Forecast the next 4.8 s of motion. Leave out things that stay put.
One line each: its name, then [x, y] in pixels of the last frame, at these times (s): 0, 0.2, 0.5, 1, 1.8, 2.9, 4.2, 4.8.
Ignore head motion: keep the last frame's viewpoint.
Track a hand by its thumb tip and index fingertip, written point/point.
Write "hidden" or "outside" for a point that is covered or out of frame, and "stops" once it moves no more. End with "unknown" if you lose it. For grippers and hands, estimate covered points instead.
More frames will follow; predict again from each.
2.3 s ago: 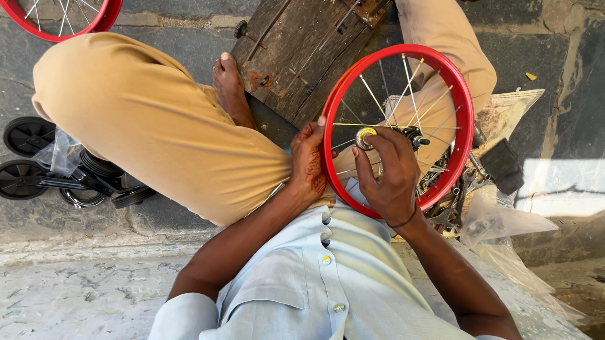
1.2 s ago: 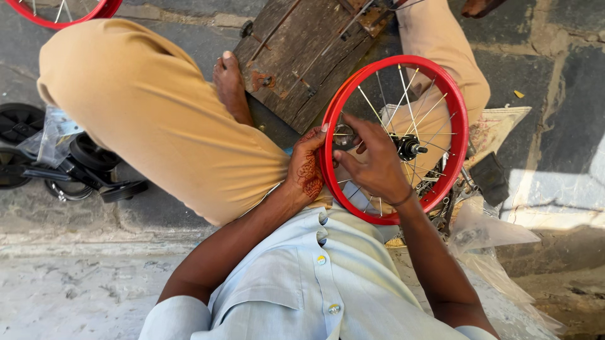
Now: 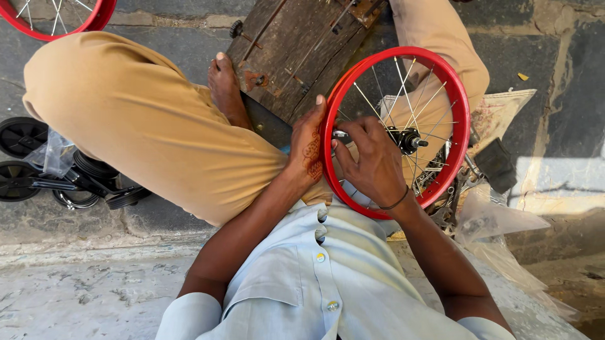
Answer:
red spoked bicycle wheel: [397, 134] [398, 131] [405, 130] [405, 128] [400, 129] [401, 113] [402, 130] [399, 129]
round metal spoke wrench: [340, 135] [354, 136] [350, 132] [345, 136] [344, 136] [340, 126] stops
left hand: [315, 99]/[330, 116] [320, 107]/[323, 127] [323, 119]/[328, 133] [323, 125]/[326, 134] [317, 124]/[325, 134] [319, 126]/[331, 121] [325, 123]/[330, 127] [318, 126]/[326, 131]
right hand: [336, 145]/[340, 128] [346, 143]/[354, 134] [345, 138]/[349, 120] [349, 133]/[348, 126] [340, 140]/[346, 130] [341, 135]/[340, 118] [340, 134]/[342, 125] [339, 136]/[348, 116]

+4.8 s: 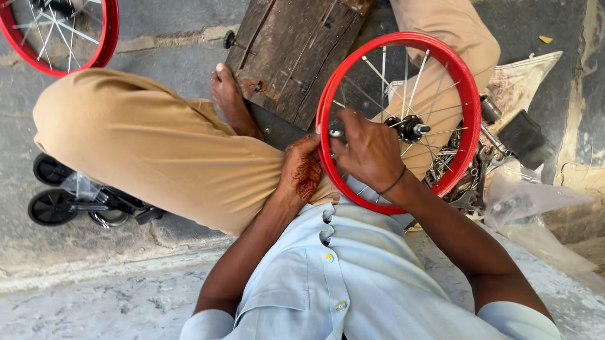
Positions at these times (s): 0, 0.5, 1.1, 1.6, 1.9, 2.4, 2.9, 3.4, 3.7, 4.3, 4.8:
round metal spoke wrench: [337, 133] [338, 134] [340, 136] [340, 136] [340, 134] [344, 145] [354, 140] [347, 143] [349, 141] [346, 141] [343, 138]
left hand: [318, 132]/[327, 135] [317, 133]/[327, 133] [320, 135]/[328, 132] [320, 134]/[329, 134] [318, 134]/[323, 132] [328, 101]/[334, 113] [318, 133]/[323, 132] [327, 136]/[338, 134] [330, 133]/[341, 132] [330, 132]/[342, 132] [326, 134]/[335, 132]
right hand: [336, 140]/[343, 118] [337, 141]/[346, 120] [339, 139]/[346, 122] [339, 140]/[345, 119] [340, 147]/[339, 124] [342, 147]/[352, 143] [347, 150]/[358, 133] [351, 152]/[347, 130] [356, 150]/[356, 124] [346, 148]/[344, 133] [339, 150]/[347, 135]

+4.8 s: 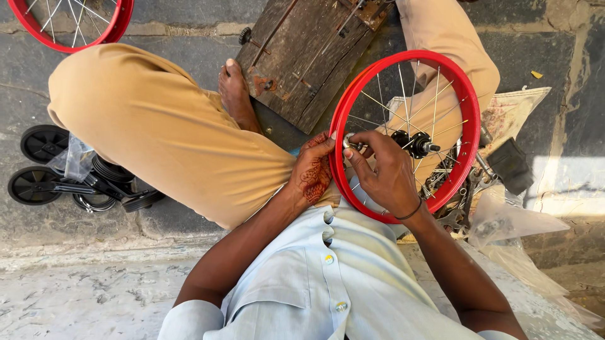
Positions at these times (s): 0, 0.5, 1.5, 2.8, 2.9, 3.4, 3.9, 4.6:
left hand: [332, 137]/[341, 136] [334, 138]/[343, 140] [334, 136]/[343, 138] [338, 140]/[350, 136] [341, 139]/[351, 135] [340, 140]/[349, 144] [333, 110]/[340, 119] [328, 134]/[337, 134]
right hand: [347, 153]/[355, 140] [356, 158]/[357, 128] [353, 153]/[357, 137] [360, 158]/[365, 148] [368, 156]/[366, 134] [362, 149]/[369, 140] [351, 152]/[359, 148] [354, 139]/[349, 132]

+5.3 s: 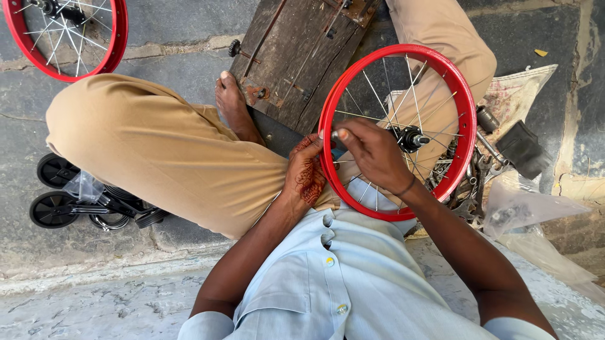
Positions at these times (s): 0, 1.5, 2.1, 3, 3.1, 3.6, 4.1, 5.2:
round metal spoke wrench: [337, 137] [339, 139] [355, 140] [339, 137] [338, 135] [341, 134] [346, 133] [338, 142]
left hand: [320, 136]/[327, 135] [321, 133]/[330, 132] [319, 120]/[323, 134] [323, 129]/[329, 133] [323, 128]/[329, 134] [327, 131]/[335, 132] [326, 131]/[338, 132] [313, 118]/[326, 127]
right hand: [340, 135]/[336, 130] [336, 150]/[341, 136] [350, 153]/[357, 141] [334, 146]/[340, 130] [339, 144]/[342, 123] [338, 147]/[347, 133] [348, 145]/[347, 122] [344, 161]/[335, 137]

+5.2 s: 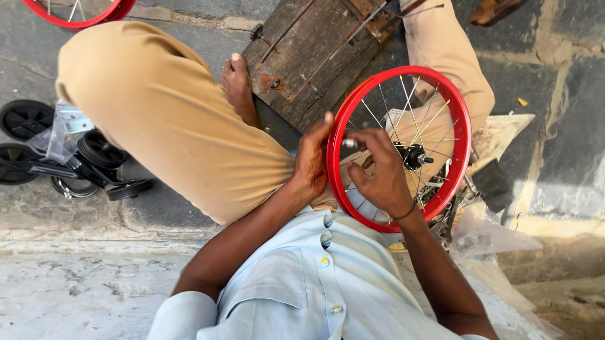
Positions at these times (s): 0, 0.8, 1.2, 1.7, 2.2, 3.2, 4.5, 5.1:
left hand: [326, 115]/[336, 128] [323, 134]/[332, 134] [330, 133]/[339, 135] [335, 136]/[343, 136] [330, 136]/[336, 138] [329, 138]/[337, 142] [335, 141]/[346, 142] [334, 139]/[340, 143]
right hand: [352, 164]/[349, 138] [349, 147]/[351, 132] [355, 138]/[350, 130] [353, 156]/[357, 132] [346, 150]/[354, 129] [346, 144]/[357, 136] [347, 153]/[361, 141] [347, 151]/[359, 145]

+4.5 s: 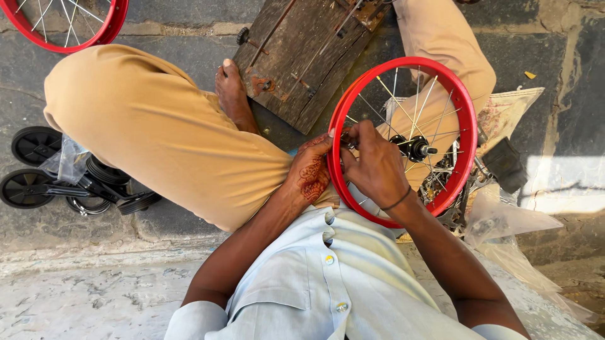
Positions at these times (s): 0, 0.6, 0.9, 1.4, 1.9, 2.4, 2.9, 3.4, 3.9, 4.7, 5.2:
red spoked bicycle wheel: [405, 143] [408, 143] [408, 145] [404, 134] [399, 133] [398, 131] [400, 135] stops
round metal spoke wrench: [348, 138] [348, 143] [348, 140] [348, 154] [365, 147] [342, 138] [350, 141] [345, 142] [346, 139] [341, 139] [347, 139]
left hand: [332, 137]/[343, 138] [331, 136]/[339, 139] [332, 137]/[338, 139] [324, 116]/[329, 136] [322, 123]/[332, 132] [326, 125]/[339, 130] [330, 130]/[341, 134] [332, 130]/[341, 135] [329, 132]/[344, 131] [318, 130]/[331, 132] [327, 134]/[343, 131]
right hand: [343, 149]/[356, 135] [343, 147]/[355, 140] [346, 145]/[354, 138] [341, 157]/[348, 148] [358, 157]/[370, 142] [344, 140]/[346, 131] [351, 154]/[351, 134] [349, 154]/[349, 139] [348, 149]/[359, 139] [339, 148]/[349, 138] [343, 153]/[349, 145]

